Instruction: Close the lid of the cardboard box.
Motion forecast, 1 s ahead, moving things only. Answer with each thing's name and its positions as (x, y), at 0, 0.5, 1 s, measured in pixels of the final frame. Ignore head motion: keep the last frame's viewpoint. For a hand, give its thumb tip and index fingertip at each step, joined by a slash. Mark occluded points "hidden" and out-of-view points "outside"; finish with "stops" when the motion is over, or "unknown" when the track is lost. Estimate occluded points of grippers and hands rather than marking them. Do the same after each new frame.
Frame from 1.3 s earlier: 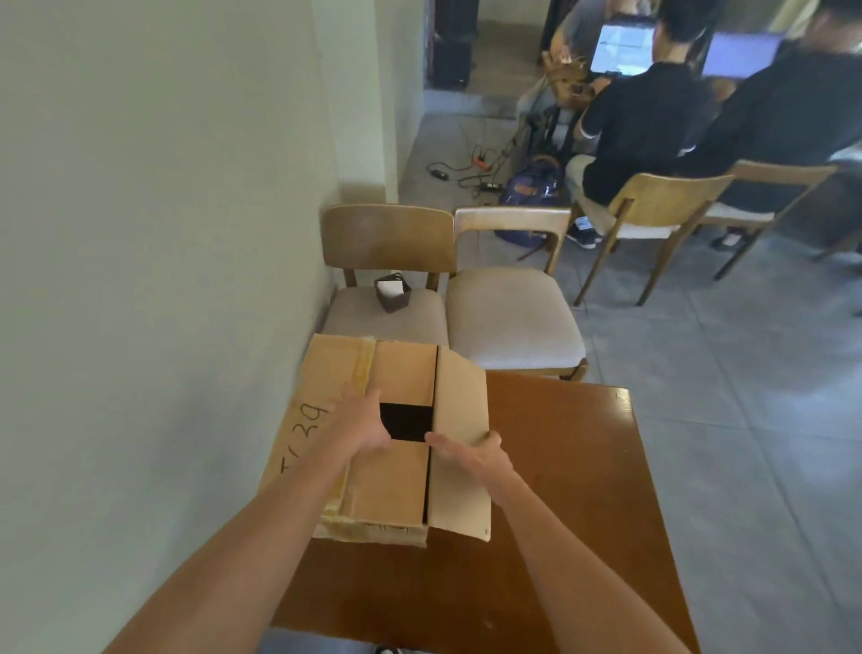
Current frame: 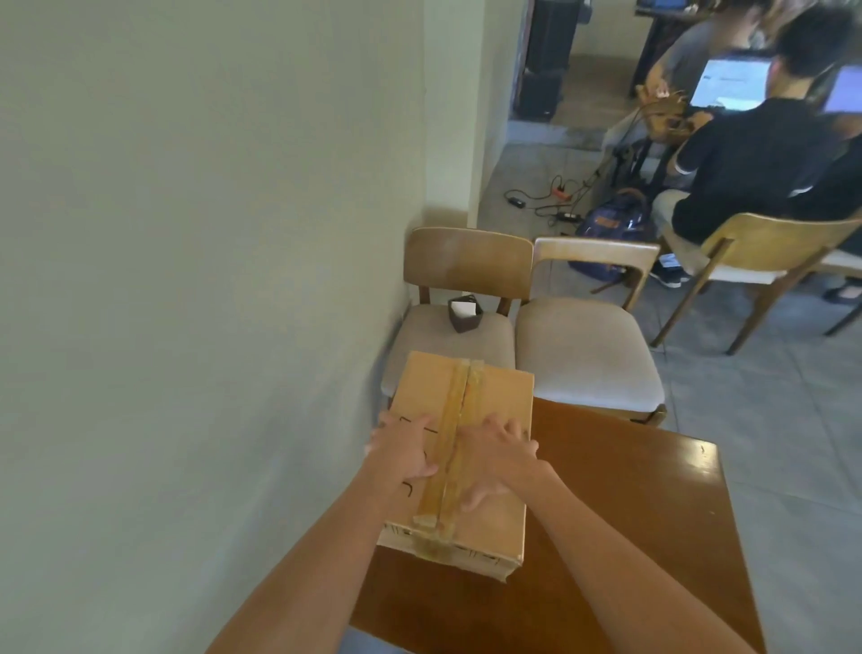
cardboard box: (457, 458) (588, 512) (585, 512)
left hand: (439, 470)/(429, 417) (545, 534)/(556, 449) (545, 530)/(560, 449)
right hand: (464, 514)/(457, 435) (608, 565)/(589, 460) (607, 562)/(593, 463)

